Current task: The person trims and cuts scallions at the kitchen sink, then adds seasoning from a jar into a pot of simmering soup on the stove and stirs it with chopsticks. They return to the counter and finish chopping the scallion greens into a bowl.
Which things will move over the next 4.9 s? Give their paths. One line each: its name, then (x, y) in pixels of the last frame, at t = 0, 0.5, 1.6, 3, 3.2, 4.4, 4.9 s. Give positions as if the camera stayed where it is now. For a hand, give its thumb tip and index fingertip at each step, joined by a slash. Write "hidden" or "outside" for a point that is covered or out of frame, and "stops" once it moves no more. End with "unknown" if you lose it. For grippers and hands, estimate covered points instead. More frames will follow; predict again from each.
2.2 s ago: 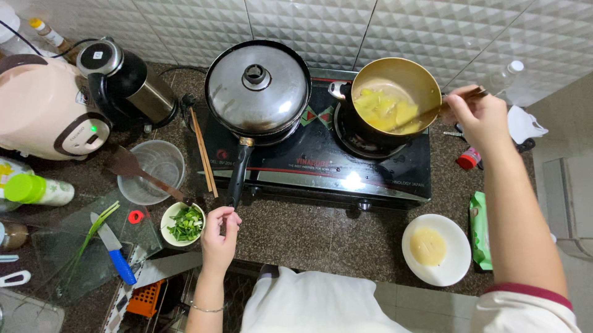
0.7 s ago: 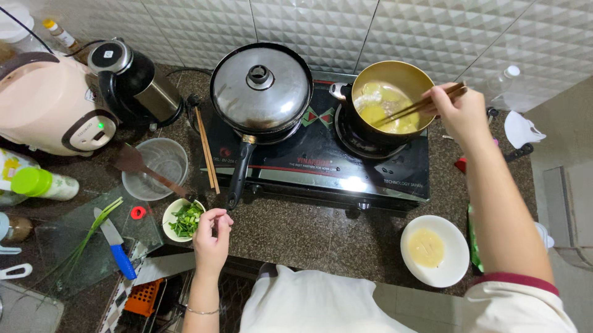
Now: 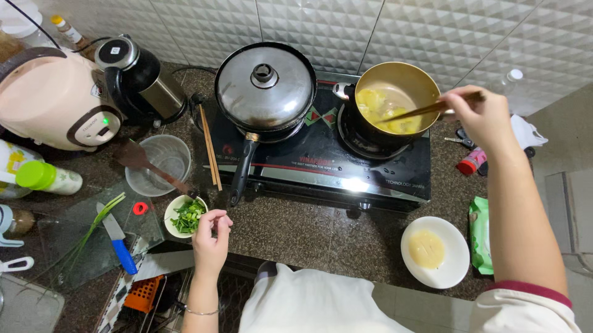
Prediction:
pair of brown wooden chopsticks: (429, 109) (424, 106) (411, 115) (412, 101) (428, 114) (436, 128) (432, 185)
left hand: (225, 219)/(223, 213) (222, 221)/(221, 215) (227, 217)/(226, 211) (228, 218)/(227, 212) (228, 217)/(227, 211) (265, 222)/(265, 215) (284, 226)/(283, 219)
right hand: (450, 97)/(445, 97) (436, 109)/(435, 102) (421, 114)/(420, 109) (410, 99)/(412, 97) (439, 89)/(439, 97) (445, 141)/(444, 132) (405, 211)/(405, 193)

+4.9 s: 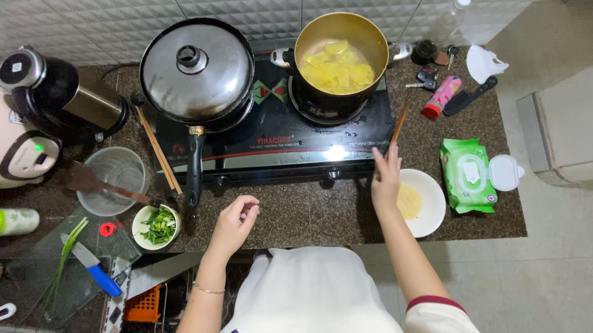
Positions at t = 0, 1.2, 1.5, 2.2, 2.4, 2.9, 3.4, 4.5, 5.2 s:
left hand: (257, 209)/(255, 202) (292, 220)/(292, 213) (307, 285)/(303, 274) outside outside outside outside unknown
right hand: (379, 165)/(374, 146) (440, 296)/(445, 287) (445, 332)/(447, 322) outside outside outside outside unknown

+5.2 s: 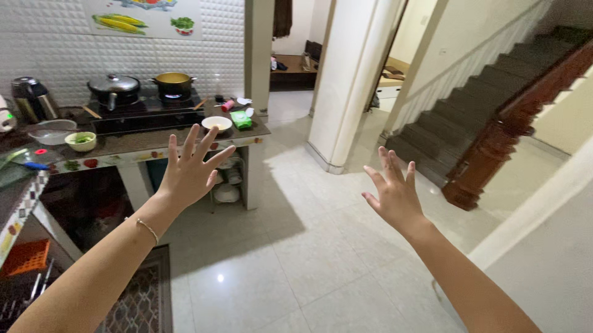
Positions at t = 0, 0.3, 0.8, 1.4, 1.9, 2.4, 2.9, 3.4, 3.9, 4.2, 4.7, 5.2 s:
left hand: (215, 175)/(233, 148) (188, 167)/(202, 140) (149, 162)/(132, 142) (61, 214)/(46, 219) (83, 162)/(78, 163) (139, 143)/(142, 145) (149, 143)/(151, 145) (137, 126)/(140, 126) (115, 136)/(117, 137) (121, 140)/(123, 141) (121, 136)/(126, 140) (83, 156)/(80, 154)
right hand: (363, 196)/(367, 169) (309, 183)/(310, 162) (275, 154)/(274, 138) (178, 158)/(176, 159) (203, 154)/(201, 158) (235, 148)/(232, 154) (240, 142)/(236, 148) (225, 137)/(221, 145) (189, 134)/(185, 138) (182, 134)/(178, 138) (179, 135)/(177, 139) (169, 138)/(167, 142)

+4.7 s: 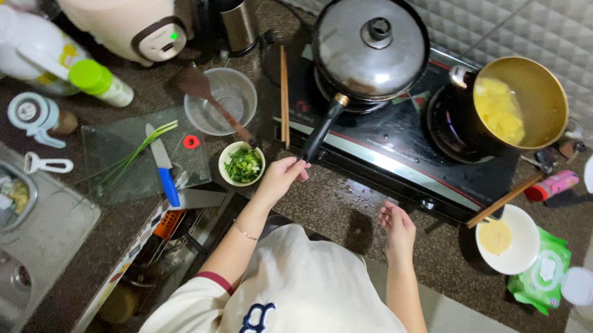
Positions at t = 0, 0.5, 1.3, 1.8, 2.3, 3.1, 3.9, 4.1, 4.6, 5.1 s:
blue-handled kitchen knife: (163, 166) (163, 166) (163, 166) (163, 166) (170, 161) (188, 158) (269, 211) (295, 227) (281, 218) (206, 167)
bunch of scallion stalks: (137, 151) (137, 151) (137, 151) (137, 151) (137, 151) (137, 151) (137, 151) (137, 151) (141, 163) (138, 160)
left hand: (303, 162)/(309, 167) (236, 165)/(234, 159) (174, 183)/(159, 172) (163, 149)/(161, 143) (175, 134)/(172, 135) (71, 159)/(82, 158) (214, 151)/(215, 149) (267, 165)/(268, 163) (186, 142)/(188, 132) (187, 144)/(184, 128)
right hand: (395, 204)/(385, 200) (376, 193)/(367, 192) (274, 193)/(269, 193) (172, 196)/(163, 176) (175, 199)/(170, 176) (198, 186)/(195, 178) (265, 232)/(275, 221) (281, 247)/(294, 243) (272, 241)/(282, 235) (214, 192)/(213, 172)

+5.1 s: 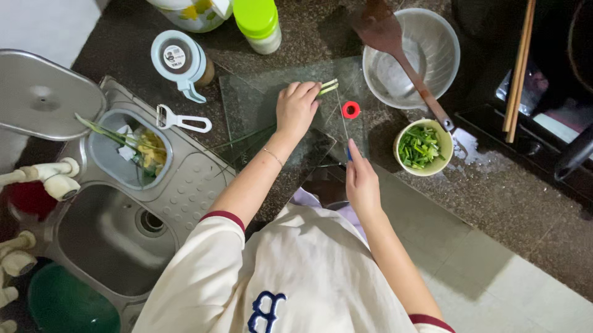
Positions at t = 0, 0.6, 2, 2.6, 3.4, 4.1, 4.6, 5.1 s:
blue-handled kitchen knife: (346, 134) (338, 119) (326, 114) (322, 125) (328, 118) (315, 128) (313, 119) (313, 122)
bunch of scallion stalks: (276, 122) (277, 124) (268, 124) (259, 129) (258, 128) (255, 135) stops
left hand: (320, 101)/(322, 82) (325, 95)/(325, 92) (314, 102)/(315, 97) (307, 111)/(307, 101) (311, 109)/(308, 99) (303, 114)/(301, 109) (304, 111)/(301, 106) (303, 108)/(301, 104)
right hand: (350, 164)/(352, 142) (344, 151)/(344, 128) (332, 145)/(333, 122) (330, 157)/(329, 134) (334, 149)/(336, 127) (330, 161)/(327, 138) (321, 147)/(321, 125) (320, 151)/(321, 126)

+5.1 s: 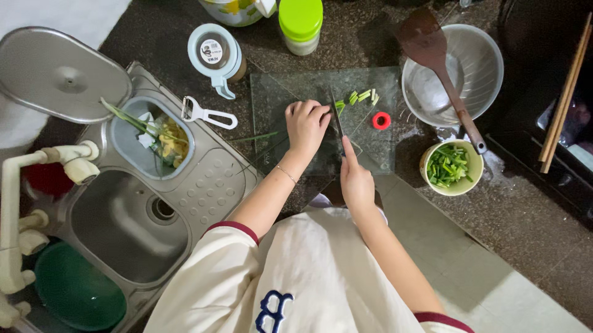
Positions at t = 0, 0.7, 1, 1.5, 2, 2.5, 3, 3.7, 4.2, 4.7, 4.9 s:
blue-handled kitchen knife: (339, 130) (367, 154) (360, 165) (354, 155) (381, 155) (378, 138) (360, 142) (350, 147) (355, 151) (411, 202) (432, 213)
small handful of cut scallion pieces: (358, 98) (358, 98) (358, 98) (358, 98) (358, 98) (362, 98) (357, 100) (351, 103) (356, 105) (433, 155) (446, 169)
left hand: (330, 113)/(328, 109) (345, 121)/(341, 122) (342, 133)/(339, 134) (341, 134)/(339, 134) (344, 120)/(343, 119) (341, 116)/(350, 86) (343, 125)/(353, 82) (353, 113)/(350, 91) (357, 114)/(357, 97) (424, 164)/(432, 148) (435, 174)/(448, 161)
right hand: (342, 159)/(346, 134) (370, 187)/(374, 165) (363, 195)/(366, 174) (358, 184)/(361, 162) (379, 181)/(386, 159) (378, 154)/(384, 135) (361, 162)/(368, 141) (349, 164)/(358, 142) (353, 170)/(362, 147) (403, 222)/(418, 202) (418, 236)/(436, 219)

